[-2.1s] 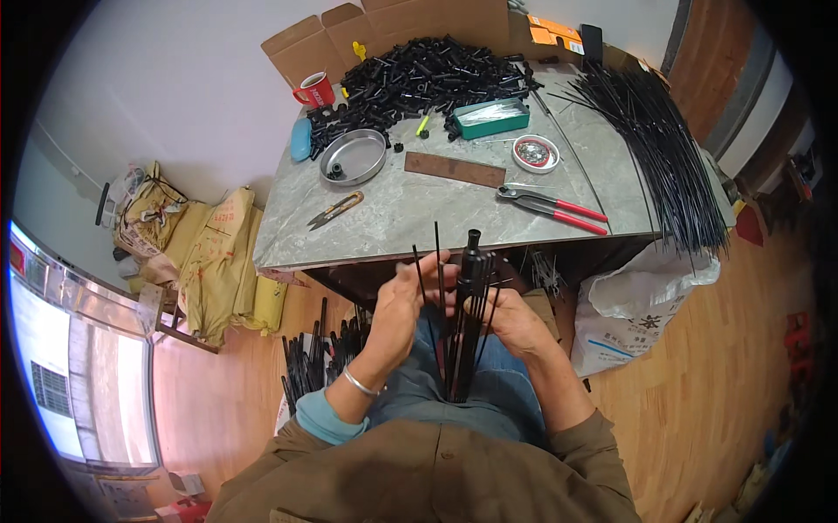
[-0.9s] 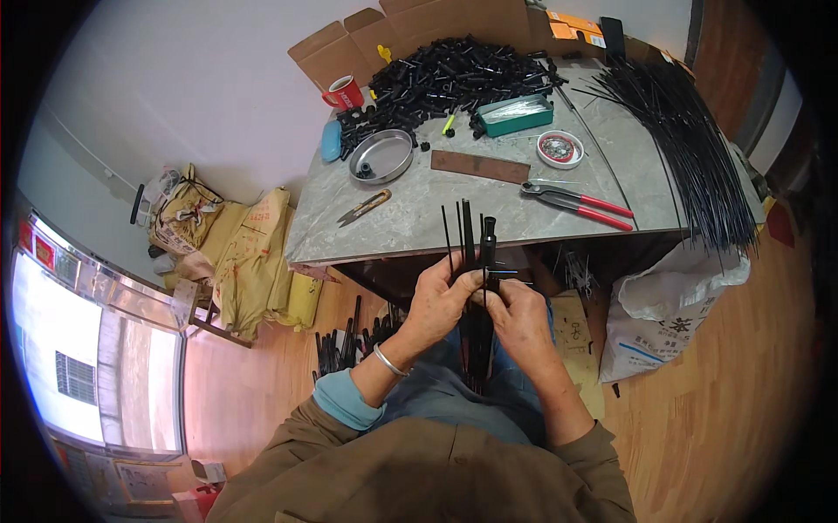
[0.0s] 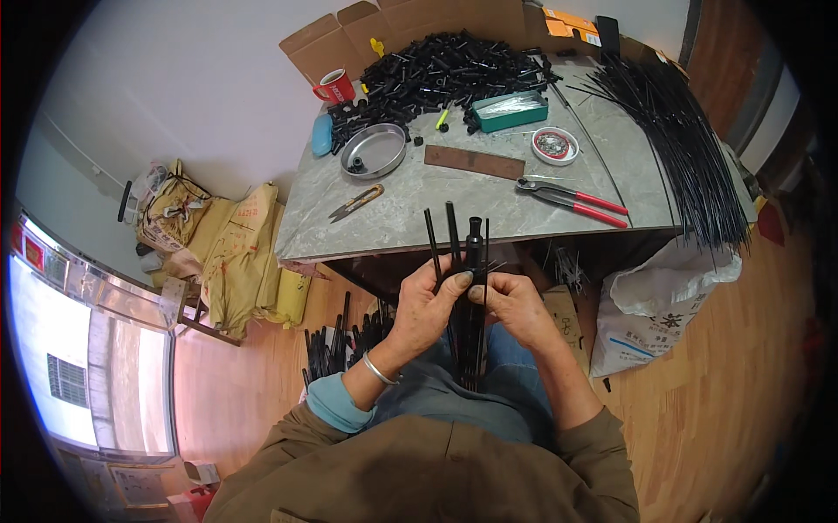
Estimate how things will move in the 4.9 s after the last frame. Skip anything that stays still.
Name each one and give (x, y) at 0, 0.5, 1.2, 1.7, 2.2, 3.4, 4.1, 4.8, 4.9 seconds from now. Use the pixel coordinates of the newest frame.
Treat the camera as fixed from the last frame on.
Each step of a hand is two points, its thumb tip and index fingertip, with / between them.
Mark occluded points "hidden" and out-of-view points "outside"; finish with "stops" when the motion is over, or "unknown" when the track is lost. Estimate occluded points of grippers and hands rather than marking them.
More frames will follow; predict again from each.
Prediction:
bundle of black umbrella ribs with plastic runner: (467, 303) (464, 306) (456, 302) (457, 305) (464, 306) (468, 304) (441, 293) stops
left hand: (468, 277)/(466, 261) (468, 280)/(475, 265) (455, 272)/(466, 259) (446, 267)/(474, 265) (456, 267)/(488, 271) (464, 257)/(498, 270) (426, 252)/(457, 253) (427, 259)/(453, 263) (425, 260)/(453, 265)
right hand: (469, 289)/(473, 301) (466, 292)/(475, 304) (464, 283)/(472, 292) (457, 290)/(461, 274) (465, 301)/(461, 278) (475, 295)/(477, 274) (453, 276)/(464, 259) (465, 277)/(462, 285) (470, 282)/(467, 289)

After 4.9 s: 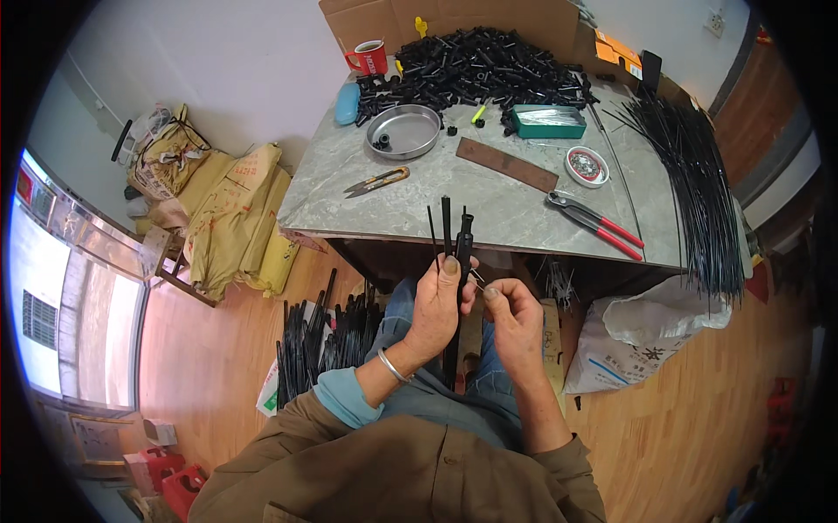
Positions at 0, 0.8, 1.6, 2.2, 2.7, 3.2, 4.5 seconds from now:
bundle of black umbrella ribs with plastic runner: (456, 295) (456, 299) (462, 303) (464, 299) (470, 293) (470, 292) (475, 307)
red-handled pincer pliers: (596, 222) (596, 222) (596, 222) (591, 217) (546, 307) (537, 305) (541, 342)
left hand: (450, 257)/(474, 267) (452, 258)/(477, 271) (463, 271)/(485, 276) (470, 261)/(483, 281) (480, 261)/(484, 283) (480, 261)/(484, 279) (481, 287)/(498, 298)
right hand: (491, 288)/(486, 294) (501, 288)/(502, 295) (547, 256)/(545, 260) (594, 226)/(605, 223) (566, 321)/(571, 309) (558, 319)/(559, 308) (552, 368)/(549, 349)

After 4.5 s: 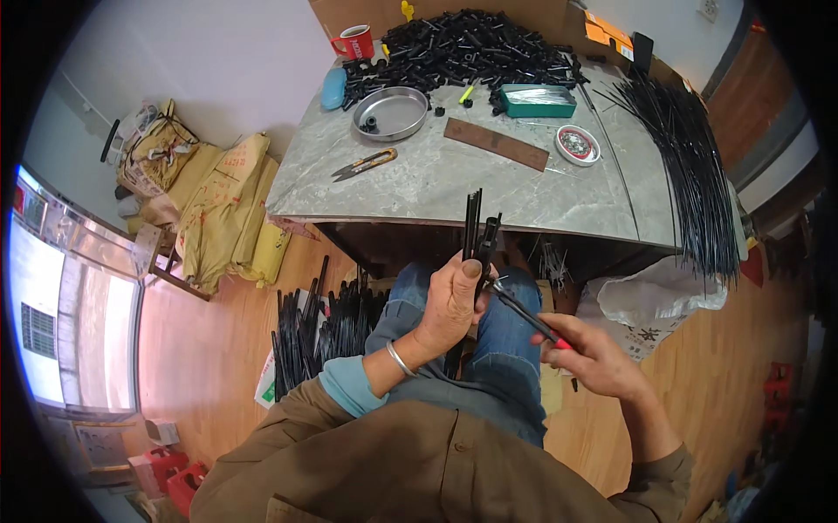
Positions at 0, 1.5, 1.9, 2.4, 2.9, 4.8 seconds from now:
red-handled pincer pliers: (537, 323) (532, 354) (553, 327) (568, 294) (566, 289) (535, 318)
left hand: (473, 266)/(492, 278) (471, 254)/(496, 284) (483, 255)/(503, 281) (486, 256)/(502, 276) (493, 258)/(497, 286) (480, 241)/(495, 264)
right hand: (549, 350)/(545, 330) (520, 362)/(529, 384) (554, 352)/(571, 339) (593, 306)/(599, 289) (592, 296)/(592, 288) (533, 336)/(554, 310)

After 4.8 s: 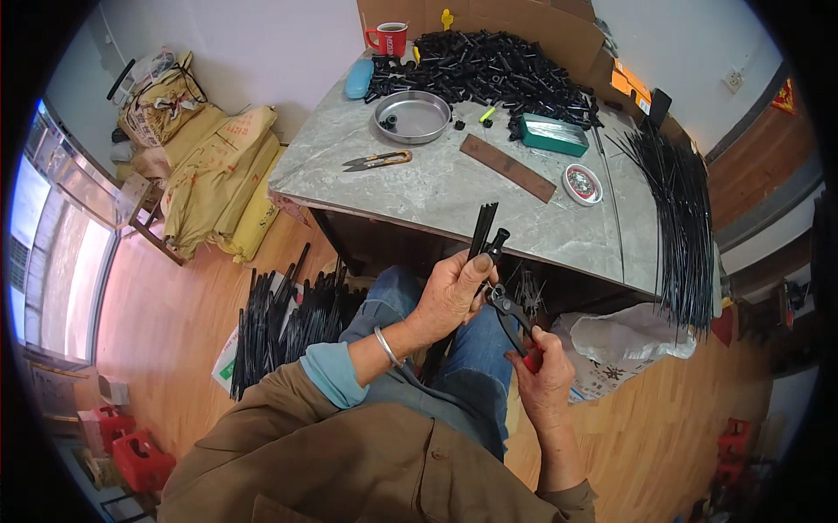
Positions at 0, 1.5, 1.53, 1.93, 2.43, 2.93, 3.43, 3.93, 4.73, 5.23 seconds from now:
bundle of black umbrella ribs with plastic runner: (465, 294) (464, 303) (466, 304) (465, 303) (465, 300) (471, 299) (470, 299) (470, 292) (475, 291) (477, 282)
red-handled pincer pliers: (521, 337) (517, 349) (513, 355) (524, 347) (524, 353) (515, 353) (517, 355) (524, 343) (515, 354) (517, 343)
left hand: (484, 256)/(490, 281) (479, 278)/(492, 293) (479, 279)/(492, 294) (483, 281)/(491, 293) (486, 271)/(491, 293) (490, 268)/(497, 289) (491, 263)/(501, 296) (490, 257)/(499, 287) (497, 249)/(509, 294) (498, 237)/(509, 278)
right hand: (511, 355)/(536, 333) (519, 383)/(516, 364) (524, 383)/(518, 366) (525, 383)/(522, 373) (524, 402)/(519, 383) (520, 384)/(507, 355) (519, 381)/(505, 362) (527, 366)/(524, 339) (516, 360)/(497, 385) (510, 349)/(504, 380)

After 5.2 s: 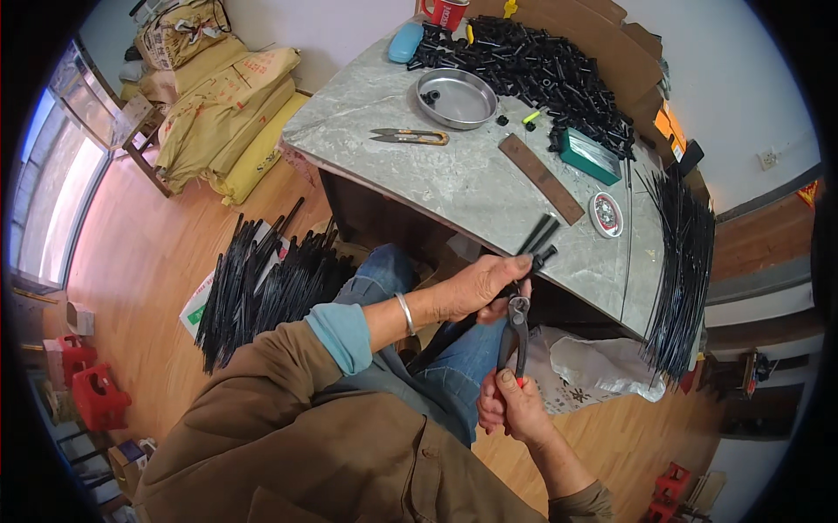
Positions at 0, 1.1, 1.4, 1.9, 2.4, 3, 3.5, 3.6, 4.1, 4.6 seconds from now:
bundle of black umbrella ribs with plastic runner: (490, 294) (482, 269) (492, 290) (475, 290) (481, 305) (469, 292) stops
red-handled pincer pliers: (513, 362) (626, 200) (628, 199) (570, 286) (560, 292) (545, 297) (540, 300) (541, 299) (538, 318) (528, 332)
left hand: (524, 255)/(521, 297) (504, 237)/(506, 270) (521, 264)/(520, 291) (498, 265)/(505, 273) (508, 292)/(507, 301) (492, 265)/(506, 266) (496, 267)/(510, 268) (497, 268)/(509, 269) (504, 274)/(513, 283) (502, 262)/(508, 298)
right hand: (506, 367)/(493, 395) (620, 216)/(626, 219) (620, 212)/(618, 213) (554, 274)/(539, 286) (526, 274)/(517, 278) (513, 286)/(501, 288) (508, 290)/(498, 290) (509, 290)/(500, 291) (507, 298)/(498, 301) (496, 335)/(508, 291)

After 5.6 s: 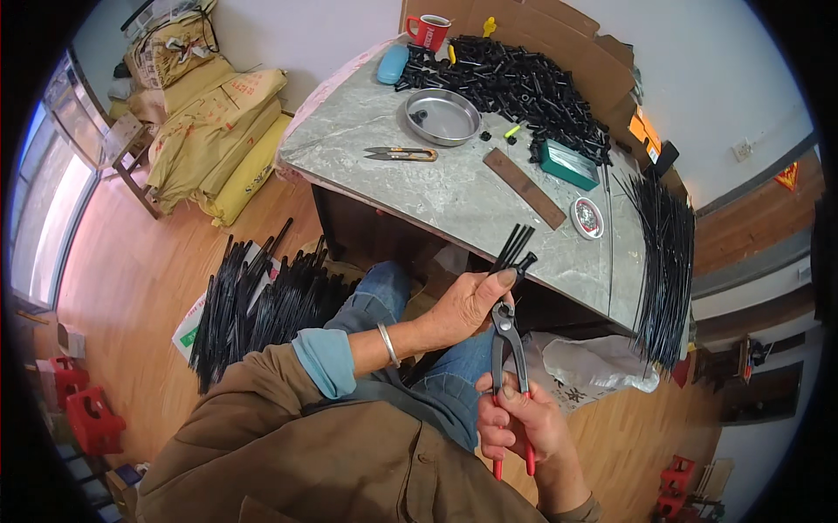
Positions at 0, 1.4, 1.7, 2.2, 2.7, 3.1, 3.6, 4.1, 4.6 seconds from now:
bundle of black umbrella ribs with plastic runner: (482, 303) (456, 276) (460, 187) (520, 334) (482, 326) (464, 324) (468, 325) (465, 300) (454, 294)
red-handled pincer pliers: (511, 382) (546, 263) (545, 244) stops
left hand: (510, 273)/(506, 310) (494, 244)/(477, 260) (492, 180)/(480, 199) (461, 299)/(473, 333) (517, 298)/(523, 288) (504, 281)/(485, 289) (510, 268)/(500, 285) (466, 145)/(457, 128) (471, 166)/(475, 160)
right hand: (508, 394)/(478, 387) (527, 272)/(551, 270) (520, 263)/(542, 252) (588, 355)/(569, 354) (450, 313)/(465, 306) (482, 302)/(486, 301) (496, 290)/(492, 305) (483, 282)/(482, 278) (473, 267)/(462, 271)

